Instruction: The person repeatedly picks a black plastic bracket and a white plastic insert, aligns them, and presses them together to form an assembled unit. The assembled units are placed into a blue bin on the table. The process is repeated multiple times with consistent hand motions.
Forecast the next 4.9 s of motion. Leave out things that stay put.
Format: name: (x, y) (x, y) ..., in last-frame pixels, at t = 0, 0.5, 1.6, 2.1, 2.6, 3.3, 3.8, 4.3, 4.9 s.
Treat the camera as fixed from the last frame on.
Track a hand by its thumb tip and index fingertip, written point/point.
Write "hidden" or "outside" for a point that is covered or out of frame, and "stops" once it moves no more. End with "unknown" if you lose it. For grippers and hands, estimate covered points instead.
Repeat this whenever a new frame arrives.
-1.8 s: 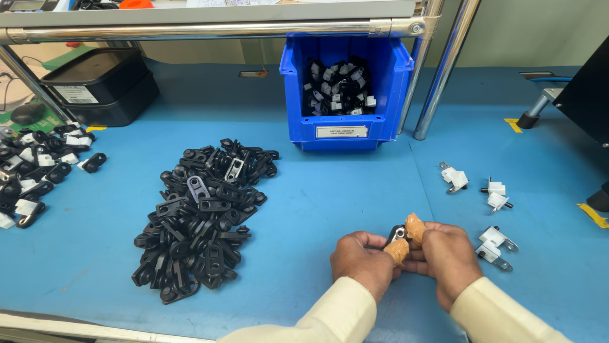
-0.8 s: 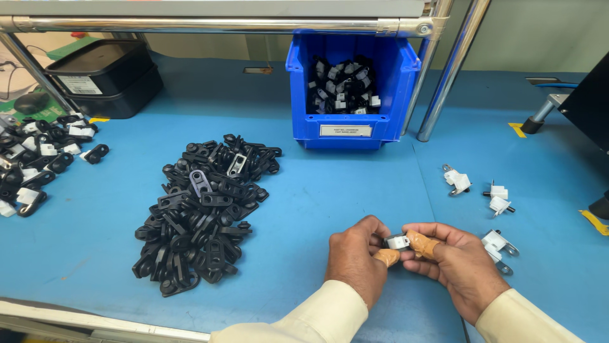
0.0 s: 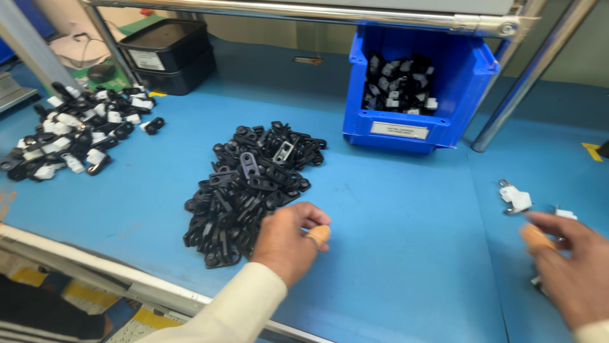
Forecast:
black bracket with white insert assembled: (425, 159) (419, 99) stops
white plastic insert with metal tab: (551, 268) (551, 268) (466, 232) (448, 239) (431, 248) (423, 246) (420, 250) (419, 244) (418, 245)
black plastic bracket: hidden hidden (357, 222) (397, 251) (418, 263) (414, 259) (411, 259) (408, 250) (412, 259)
left hand: (324, 230)/(326, 224) (325, 236)/(329, 229) (352, 212)/(356, 201) (388, 241)/(386, 233) (409, 259)/(390, 249) (398, 250)/(396, 262) (396, 242)/(396, 244) (400, 269)/(399, 266) (388, 247)/(393, 242)
right hand: (527, 241)/(530, 222) (575, 289)/(553, 254) (459, 239)/(471, 216) (440, 247)/(449, 231) (428, 259)/(432, 240) (430, 265)/(425, 235) (423, 259)/(415, 237) (420, 255)/(411, 234) (418, 249)/(409, 234)

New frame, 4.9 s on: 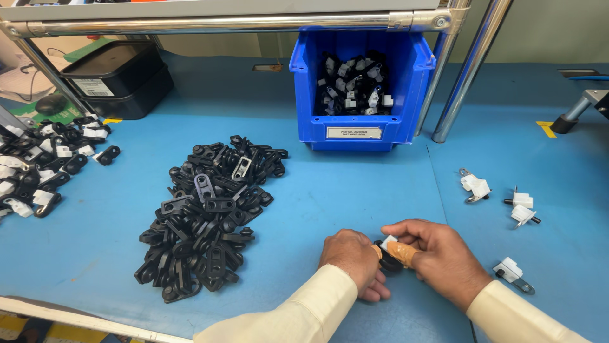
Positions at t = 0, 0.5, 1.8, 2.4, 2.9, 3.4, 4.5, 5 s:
white plastic insert with metal tab: (389, 244) (391, 239) (377, 243) (377, 241) (383, 248) (383, 258) (401, 236) (399, 245)
black plastic bracket: (388, 258) (392, 260) (378, 250) (380, 248) (386, 251) (385, 257) (401, 237) (397, 244)
left hand: (363, 249)/(368, 242) (376, 270)/(384, 264) (379, 260)/(368, 227) (379, 260)/(373, 234) (386, 262)/(375, 245) (382, 271)/(386, 251) (391, 250)/(392, 248) (393, 261)/(392, 254)
right hand: (393, 247)/(384, 232) (406, 241)/(393, 231) (408, 255)/(392, 241) (411, 265)/(396, 250) (411, 257)/(400, 257) (409, 253)/(398, 255) (427, 256)/(413, 243) (426, 251)/(410, 242)

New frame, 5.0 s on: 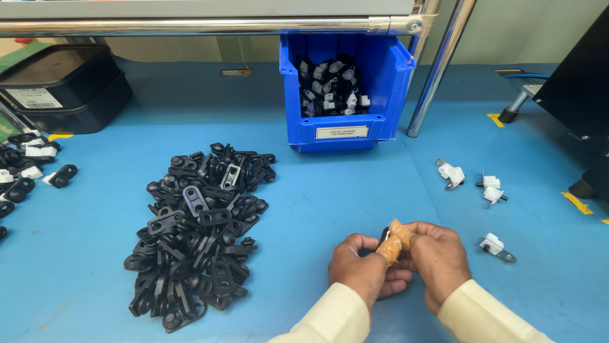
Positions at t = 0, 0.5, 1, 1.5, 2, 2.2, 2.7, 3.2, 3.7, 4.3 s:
white plastic insert with metal tab: (387, 237) (394, 241) (396, 245) (387, 251) hidden hidden hidden hidden hidden hidden
black plastic bracket: (385, 236) (394, 242) (398, 251) (387, 257) hidden hidden hidden hidden hidden hidden
white plastic insert with metal tab: (493, 245) (493, 245) (493, 245) (493, 245) (512, 242) (516, 242) (502, 253) (415, 226) (402, 227) (397, 225)
glossy black plastic bracket: (195, 200) (195, 200) (195, 200) (195, 200) (195, 200) (195, 200) (256, 200) (308, 201) (346, 250) (354, 245)
left hand: (386, 252)/(383, 246) (381, 249)/(384, 247) (387, 246)/(379, 240) (374, 273)/(377, 249) (338, 277)/(339, 268) (324, 267)/(325, 257) (248, 213)/(253, 194) (299, 191)/(294, 189) (353, 269)/(338, 251) (334, 250)/(332, 238)
right hand: (411, 239)/(395, 233) (411, 261)/(403, 234) (407, 232)/(398, 233) (397, 240)/(392, 245) (438, 198)/(436, 187) (514, 228)/(514, 221) (496, 261)/(499, 242) (416, 234)/(418, 215) (407, 239)/(401, 213) (392, 231)/(393, 216)

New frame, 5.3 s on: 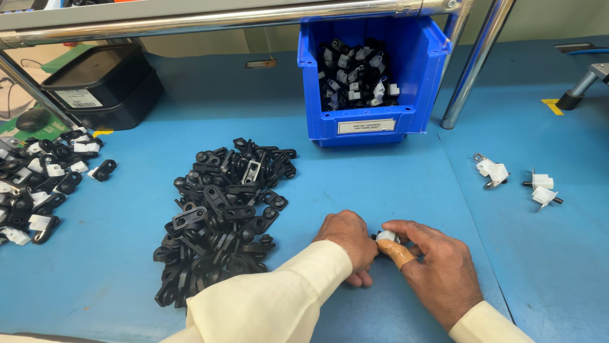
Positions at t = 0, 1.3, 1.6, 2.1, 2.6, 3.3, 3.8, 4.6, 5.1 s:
left hand: (366, 251)/(368, 257) (361, 251)/(364, 250) (358, 255)/(359, 248) (358, 239)/(365, 242) (361, 249)/(357, 240) (366, 258)/(364, 251) (358, 243)/(364, 242) (366, 261)/(358, 240) (383, 249)/(373, 229)
right hand: (387, 248)/(385, 221) (386, 232)/(380, 224) (388, 244)/(381, 221) (379, 242)/(374, 228) (376, 234)/(376, 220) (382, 234)/(374, 221) (383, 236)/(375, 222) (385, 232)/(377, 223) (379, 236)/(382, 218)

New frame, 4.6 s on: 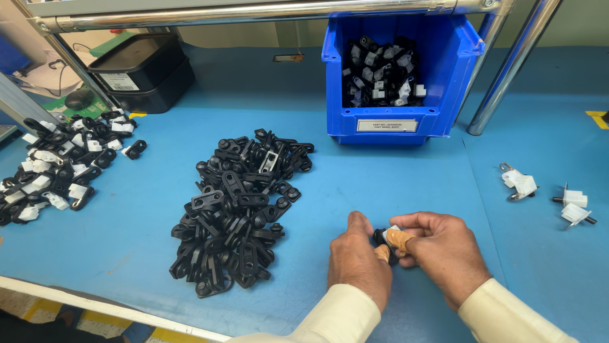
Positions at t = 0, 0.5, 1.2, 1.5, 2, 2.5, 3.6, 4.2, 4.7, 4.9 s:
white plastic insert with metal tab: (391, 233) (392, 230) (388, 239) (381, 245) (388, 247) (381, 239) (391, 246) (395, 254) (404, 241) (405, 233)
glossy black plastic bracket: (386, 247) (384, 242) (383, 253) (384, 252) (390, 253) (386, 244) (394, 248) (394, 253) (402, 243) (403, 232)
left hand: (375, 261)/(369, 239) (393, 251)/(385, 231) (396, 271)/(376, 241) (391, 264)/(374, 237) (395, 265)/(387, 240) (391, 256)/(384, 230) (403, 259)/(386, 243) (396, 266)/(392, 245) (396, 259)/(400, 251) (397, 258)/(404, 246)
right hand: (397, 235)/(391, 225) (390, 238)/(395, 220) (391, 245)/(389, 236) (400, 242)/(396, 256) (416, 257)/(400, 250) (416, 274)/(403, 253) (419, 255)/(408, 256) (416, 245)/(410, 249) (433, 222)/(416, 238) (420, 239)/(415, 246)

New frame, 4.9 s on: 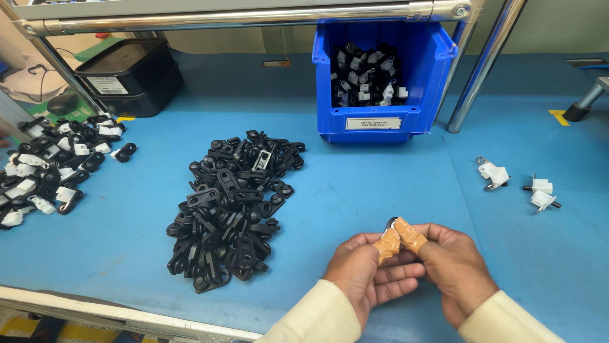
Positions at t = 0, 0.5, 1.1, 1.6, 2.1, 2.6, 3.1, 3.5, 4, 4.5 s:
white plastic insert with metal tab: (393, 228) (394, 227) (395, 233) (396, 241) (393, 241) (403, 243) (393, 245) (399, 73) hidden hidden
glossy black plastic bracket: (391, 228) (393, 229) (394, 235) (395, 243) (392, 241) (399, 243) (391, 250) (399, 73) hidden hidden
white plastic insert with metal tab: (499, 176) (499, 176) (499, 176) (499, 176) (499, 176) (499, 176) (499, 176) (501, 195) (504, 212) (524, 237)
left hand: (387, 250)/(393, 239) (392, 243)/(394, 238) (394, 249)/(395, 244) (394, 258)/(393, 251) (393, 250)/(393, 251) (411, 260)/(385, 233) (386, 256)/(379, 233) (353, 262)/(354, 252) (283, 196)/(284, 179) (268, 204)/(273, 181)
right hand: (408, 232)/(403, 239) (413, 227)/(401, 240) (420, 218)/(407, 233) (411, 223)/(406, 235) (412, 249)/(403, 235) (420, 232)/(410, 233) (409, 229)/(399, 234) (471, 158)/(471, 144) (500, 218)/(498, 192) (533, 247)/(530, 227)

